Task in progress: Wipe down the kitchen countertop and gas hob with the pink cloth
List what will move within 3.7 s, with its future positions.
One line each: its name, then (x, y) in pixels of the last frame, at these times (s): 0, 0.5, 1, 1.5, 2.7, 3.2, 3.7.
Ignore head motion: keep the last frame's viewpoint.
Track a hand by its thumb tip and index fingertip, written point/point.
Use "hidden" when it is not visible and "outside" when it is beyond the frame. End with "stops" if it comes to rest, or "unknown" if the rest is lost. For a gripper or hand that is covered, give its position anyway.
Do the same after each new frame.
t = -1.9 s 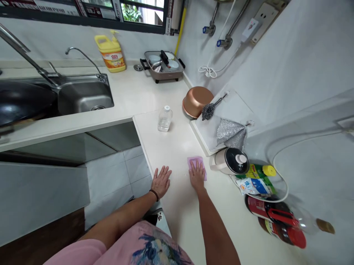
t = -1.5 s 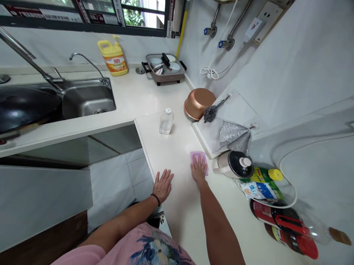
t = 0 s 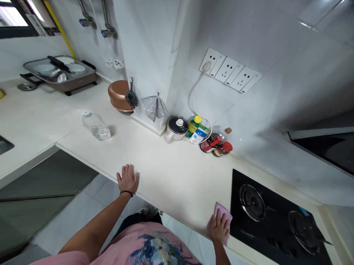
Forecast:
pink cloth: (222, 221) (192, 200) (216, 182) (181, 155) hidden (211, 222) (210, 222)
clear plastic bottle with white cap: (97, 126) (97, 126) (97, 126) (97, 126) (97, 126) (98, 127) (110, 134)
left hand: (136, 173)/(131, 165) (136, 173)/(131, 166) (136, 173)/(131, 166) (135, 173)/(131, 166) (123, 158)/(111, 151) (104, 131)/(87, 121) (116, 135)/(104, 129)
right hand: (213, 216)/(219, 210) (185, 204)/(187, 194) (208, 179)/(212, 175) (174, 159)/(177, 153) unknown

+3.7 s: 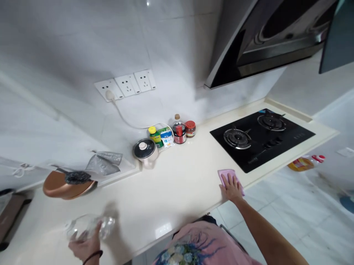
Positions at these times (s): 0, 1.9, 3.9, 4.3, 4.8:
pink cloth: (231, 181) (208, 161) (220, 153) (237, 174) (185, 190)
clear plastic bottle with white cap: (91, 227) (152, 203) (152, 200) stops
left hand: (98, 221)/(80, 231) (153, 214)/(141, 212) unknown
right hand: (222, 184)/(223, 176) (202, 165)/(201, 159) (216, 158)/(215, 152) (229, 176)/(231, 169) (182, 202)/(178, 192)

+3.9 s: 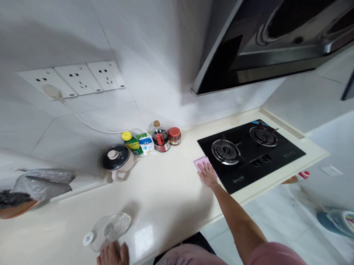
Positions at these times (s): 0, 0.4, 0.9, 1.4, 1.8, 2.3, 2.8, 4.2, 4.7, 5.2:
pink cloth: (205, 167) (220, 195) (158, 212) (205, 208) (223, 200) (202, 198) (186, 168) (164, 168) (175, 215) (149, 187)
right hand: (199, 173)/(199, 165) (211, 196)/(214, 187) (151, 228)/(150, 213) (201, 218)/(197, 206) (215, 203)/(216, 192) (198, 210)/(195, 197) (180, 174)/(181, 165) (159, 177)/(159, 167) (178, 233)/(169, 222) (151, 198)/(144, 193)

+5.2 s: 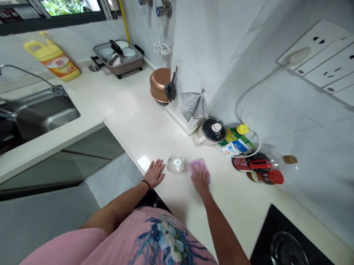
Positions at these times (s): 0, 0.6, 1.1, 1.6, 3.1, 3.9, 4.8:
pink cloth: (200, 170) (200, 162) (192, 212) (219, 193) (242, 216) (251, 227) (233, 215)
right hand: (193, 176)/(193, 167) (192, 165)/(195, 158) (182, 220)/(183, 207) (211, 194)/(215, 186) (231, 212)/(237, 207) (241, 221)/(248, 218) (222, 212)/(229, 206)

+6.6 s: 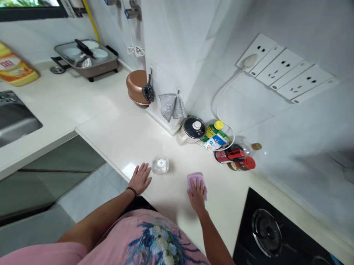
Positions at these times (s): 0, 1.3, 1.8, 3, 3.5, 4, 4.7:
pink cloth: (197, 185) (176, 203) (187, 164) (179, 204) (185, 209) (173, 199) (165, 194)
left hand: (150, 178)/(151, 169) (150, 178)/(152, 168) (150, 178)/(151, 168) (150, 178)/(151, 168) (150, 179)/(152, 168) (150, 178)/(154, 169) (160, 201)/(169, 190)
right hand: (190, 190)/(192, 181) (170, 206)/(167, 200) (182, 165)/(179, 160) (173, 206)/(171, 195) (178, 208)/(179, 196) (165, 201)/(164, 191) (170, 192)/(172, 182)

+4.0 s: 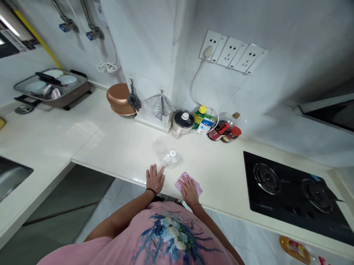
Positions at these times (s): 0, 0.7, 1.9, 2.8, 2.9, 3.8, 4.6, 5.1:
pink cloth: (189, 185) (180, 183) (186, 175) (159, 141) (169, 143) (173, 151) (168, 150) (140, 137)
left hand: (163, 176)/(163, 167) (179, 190)/(182, 179) (189, 185)/(187, 170) (164, 146)/(159, 137) (171, 150)/(169, 140) (174, 160)/(174, 148) (169, 157)/(169, 146) (144, 141)/(140, 133)
right hand: (183, 189)/(178, 181) (184, 179)/(183, 171) (208, 193)/(212, 185) (208, 193)/(215, 186) stops

